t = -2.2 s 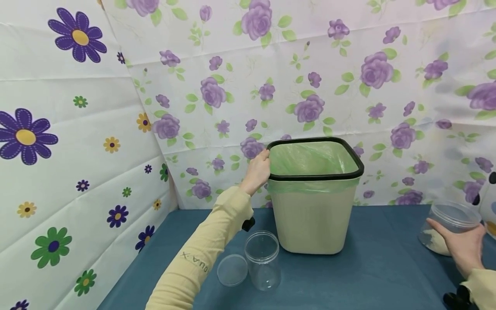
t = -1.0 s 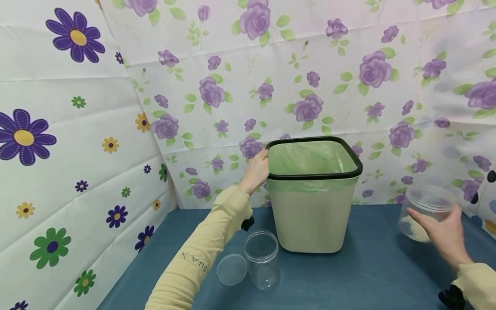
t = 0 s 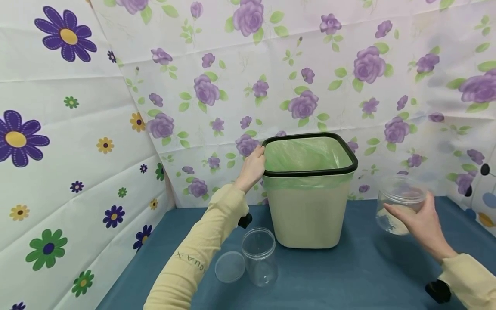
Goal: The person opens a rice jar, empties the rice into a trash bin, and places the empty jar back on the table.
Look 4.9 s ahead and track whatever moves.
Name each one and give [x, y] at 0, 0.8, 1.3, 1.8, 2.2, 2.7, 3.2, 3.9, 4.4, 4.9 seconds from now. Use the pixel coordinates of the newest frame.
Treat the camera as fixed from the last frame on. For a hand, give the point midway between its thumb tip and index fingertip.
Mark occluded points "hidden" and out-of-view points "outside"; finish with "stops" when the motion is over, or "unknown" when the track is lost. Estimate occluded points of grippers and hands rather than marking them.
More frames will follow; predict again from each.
clear plastic rice jar: [398, 208] [396, 208] [391, 210] [379, 216] [364, 219] [346, 218] [335, 222] [332, 223] stops
clear round jar lid: [402, 189] [399, 189] [394, 191] [378, 200] [362, 206] [343, 212] [332, 216] [328, 217] stops
left hand: [260, 149] [264, 145] [283, 169] [305, 193] [311, 201] [321, 208] [334, 218] [340, 222] [340, 219] [339, 216]
right hand: [398, 194] [391, 193] [385, 195] [372, 205] [357, 211] [339, 216] [329, 217] [324, 216] [322, 215] [319, 215]

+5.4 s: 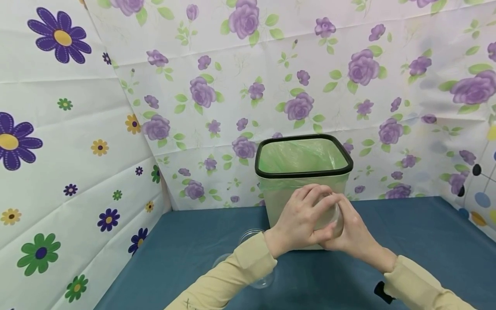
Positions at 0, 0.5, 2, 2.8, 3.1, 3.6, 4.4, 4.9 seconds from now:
clear plastic rice jar: [325, 221] [324, 220] [327, 228] [325, 232] [325, 229] [325, 224] stops
left hand: [333, 208] [327, 199] [335, 225] [335, 221] [334, 214] [331, 202] [323, 192] [320, 191]

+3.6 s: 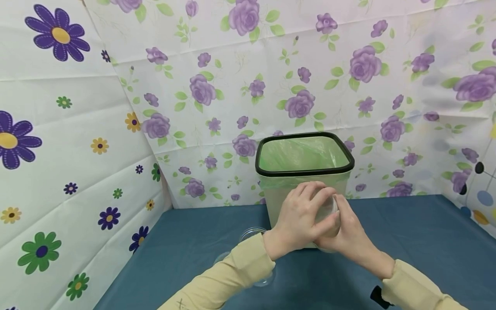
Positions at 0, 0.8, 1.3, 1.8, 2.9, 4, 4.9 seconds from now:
clear plastic rice jar: [325, 223] [325, 220] [325, 221] [328, 228] [325, 237] [325, 224] [323, 222]
left hand: [331, 201] [324, 191] [321, 189] [332, 213] [335, 216] [324, 196] [317, 193]

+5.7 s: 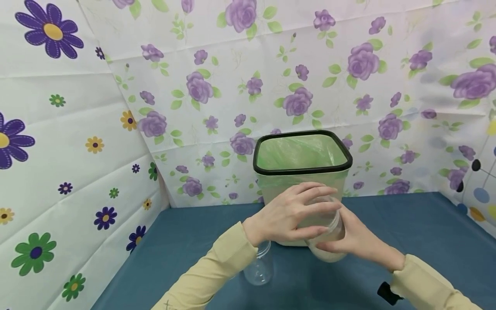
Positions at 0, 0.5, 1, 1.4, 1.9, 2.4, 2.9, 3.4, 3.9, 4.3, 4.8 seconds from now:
clear plastic rice jar: [325, 232] [323, 235] [323, 231] [323, 225] [324, 220] [324, 218] [324, 218] [328, 230] [327, 234] [326, 230] [326, 225]
clear round jar lid: [319, 214] [318, 220] [317, 217] [314, 213] [312, 210] [310, 209] [311, 208] [321, 213] [323, 217] [321, 214] [317, 211]
left hand: [329, 217] [331, 222] [329, 212] [327, 202] [323, 195] [318, 191] [312, 187] [333, 216] [337, 222] [335, 216] [331, 207]

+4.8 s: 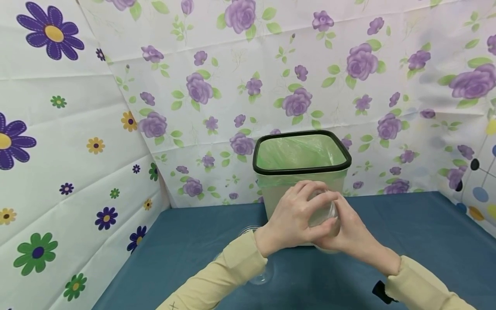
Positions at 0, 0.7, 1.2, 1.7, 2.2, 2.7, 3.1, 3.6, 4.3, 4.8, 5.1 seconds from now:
clear plastic rice jar: [325, 224] [325, 220] [325, 221] [328, 228] [328, 235] [325, 235] [326, 228] [328, 222] [342, 219] [357, 216] [365, 215]
clear round jar lid: [316, 210] [313, 207] [312, 207] [321, 209] [324, 214] [322, 213] [319, 207] [315, 206] [302, 211] [303, 226] [305, 235]
left hand: [330, 206] [325, 199] [324, 194] [328, 203] [333, 218] [331, 215] [329, 207] [326, 198] [312, 201] [311, 216] [314, 228]
right hand: [310, 213] [310, 211] [308, 211] [315, 211] [317, 222] [315, 219] [312, 211] [313, 213] [330, 210] [346, 207] [353, 206]

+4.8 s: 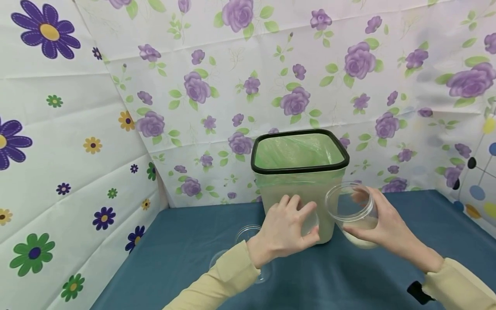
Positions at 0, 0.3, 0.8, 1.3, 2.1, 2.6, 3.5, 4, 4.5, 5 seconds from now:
clear plastic rice jar: [355, 215] [363, 214] [367, 214] [371, 212] [373, 209] [375, 207] [375, 205] [377, 201] [377, 197] [376, 192]
clear round jar lid: [301, 225] [303, 234] [307, 253] [302, 262] [295, 267] stops
left hand: [309, 215] [312, 228] [317, 247] [310, 255] [305, 260] [305, 263] [315, 262] [320, 248] [323, 243] [321, 232]
right hand: [344, 206] [351, 205] [356, 204] [360, 202] [363, 199] [363, 198] [365, 196] [366, 191] [367, 189] [366, 183]

